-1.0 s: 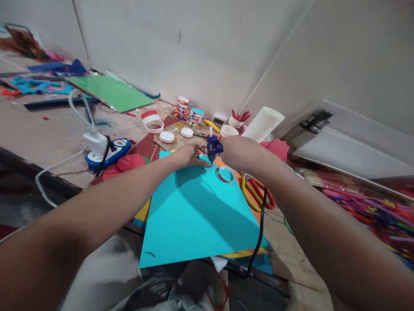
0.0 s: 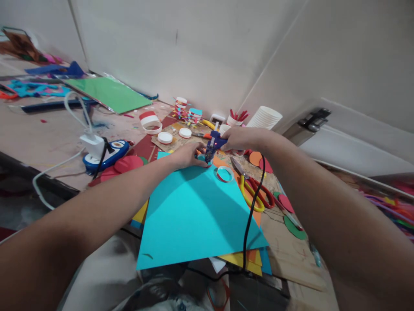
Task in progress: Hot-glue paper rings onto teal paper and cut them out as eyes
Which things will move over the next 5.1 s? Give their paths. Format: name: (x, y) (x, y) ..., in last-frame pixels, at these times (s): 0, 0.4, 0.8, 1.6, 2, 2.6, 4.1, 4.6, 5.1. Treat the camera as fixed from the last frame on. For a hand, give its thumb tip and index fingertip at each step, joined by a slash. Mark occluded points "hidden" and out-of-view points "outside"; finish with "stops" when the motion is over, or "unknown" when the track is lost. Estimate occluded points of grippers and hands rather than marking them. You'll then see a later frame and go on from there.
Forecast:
blue hot glue gun: (216, 143) (219, 143) (219, 143) (222, 150) stops
right hand: (223, 149)/(222, 152) (226, 150)/(223, 152) (227, 149)/(225, 151) (222, 160)/(222, 158) (222, 159)/(221, 157) (223, 161)/(222, 158) stops

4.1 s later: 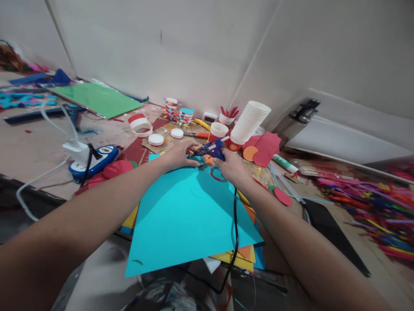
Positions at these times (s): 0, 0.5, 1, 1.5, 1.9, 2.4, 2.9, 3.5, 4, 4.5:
left hand: (199, 165)/(201, 147) (200, 166)/(201, 147) (200, 166)/(201, 146) (200, 166)/(201, 146) (200, 166)/(201, 147) (200, 167)/(201, 147) (202, 165)/(204, 151) (203, 165)/(203, 157) (203, 165)/(203, 158) (203, 164)/(201, 154)
right hand: (212, 158)/(212, 154) (215, 159)/(213, 155) (213, 160)/(212, 157) (213, 159)/(212, 155) (213, 159)/(212, 155) (218, 160)/(218, 153) (219, 162)/(218, 155) stops

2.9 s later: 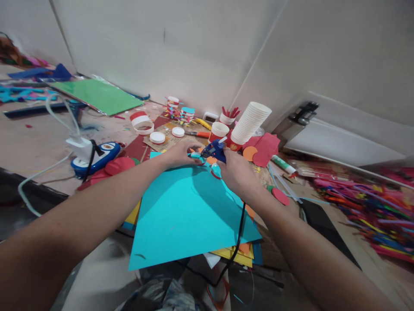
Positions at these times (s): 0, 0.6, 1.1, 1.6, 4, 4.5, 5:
blue hot glue gun: (215, 150) (215, 151) (213, 152) (215, 152) (260, 144) (255, 158) (219, 153)
teal paper sheet: (189, 212) (189, 212) (189, 212) (189, 212) (210, 185) (214, 192) (207, 193)
red and white paper ring: (196, 157) (196, 157) (196, 156) (196, 157) (187, 166) (187, 166) (176, 165)
left hand: (203, 163)/(205, 150) (203, 164)/(204, 156) (204, 164)/(203, 157) (204, 163)/(202, 153) (177, 164)/(163, 163) (174, 167)/(157, 165) (185, 163)/(189, 153)
right hand: (220, 161)/(219, 154) (220, 161)/(219, 153) (220, 162)/(219, 155) (222, 161)/(221, 154) (253, 157)/(254, 154) (254, 176)/(251, 173) (218, 166)/(217, 158)

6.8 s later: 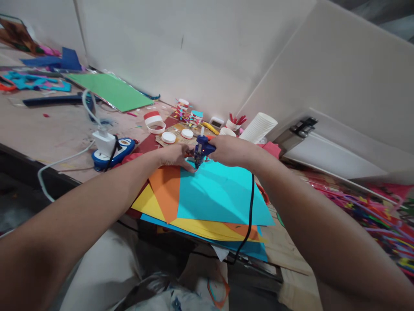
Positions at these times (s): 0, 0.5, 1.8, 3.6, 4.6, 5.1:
blue hot glue gun: (202, 149) (201, 147) (205, 148) (215, 157) (206, 155) (201, 154)
right hand: (211, 155)/(212, 156) (209, 157)/(207, 157) (212, 157)/(212, 155) (217, 168)/(216, 158) (213, 166)/(212, 158) (209, 165)/(208, 159)

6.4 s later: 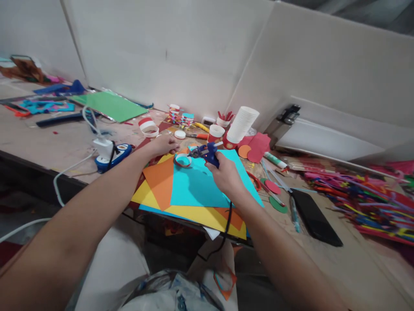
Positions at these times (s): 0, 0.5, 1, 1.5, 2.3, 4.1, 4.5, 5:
blue hot glue gun: (208, 154) (216, 153) (221, 151) (223, 150) (223, 148) (260, 133) (247, 137) (241, 137)
teal paper sheet: (207, 183) (207, 183) (207, 183) (207, 183) (205, 185) (195, 128) (202, 144) (204, 146)
red and white paper ring: (182, 161) (182, 161) (182, 161) (182, 161) (178, 163) (185, 145) (197, 163) (202, 171)
red and white paper ring: (193, 150) (193, 150) (193, 150) (193, 150) (190, 149) (165, 129) (177, 155) (180, 163)
left hand: (182, 147)/(179, 151) (181, 152)/(180, 154) (190, 146)/(187, 146) (191, 149)/(190, 145) (193, 142)/(190, 145) (170, 126)/(170, 131) (190, 158)/(190, 160) (193, 143)/(184, 151)
right hand: (208, 163)/(208, 158) (212, 160)/(215, 159) (215, 156)/(218, 156) (216, 155)/(218, 155) (217, 155)/(218, 154) (251, 143)/(251, 141) (241, 146)/(240, 143) (236, 148)/(235, 144)

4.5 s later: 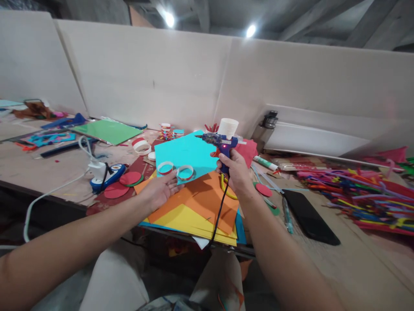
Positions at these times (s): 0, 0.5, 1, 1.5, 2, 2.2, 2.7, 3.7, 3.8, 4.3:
blue hot glue gun: (223, 145) (219, 146) (215, 150) (220, 147) (219, 148) (220, 147) (222, 157) (229, 152) (228, 153) (221, 158)
teal paper sheet: (187, 155) (189, 157) (187, 163) (186, 167) (186, 183) (188, 181) (188, 175) (189, 174) (189, 174) (182, 164)
red and white paper ring: (186, 174) (190, 181) (189, 188) (189, 193) (184, 207) (188, 203) (188, 193) (189, 193) (189, 193) (187, 180)
red and white paper ring: (166, 168) (169, 176) (166, 180) (164, 184) (158, 196) (163, 195) (164, 188) (164, 189) (164, 189) hidden
left hand: (178, 170)/(177, 172) (179, 156)/(172, 164) unknown
right hand: (218, 154)/(220, 151) (215, 156)/(216, 152) (212, 158)/(213, 157) (214, 156)/(216, 153) (213, 156)/(216, 153) (215, 157)/(218, 153) (217, 165)/(219, 160) (223, 161)/(226, 159) (223, 162)/(225, 158) (218, 168)/(218, 161)

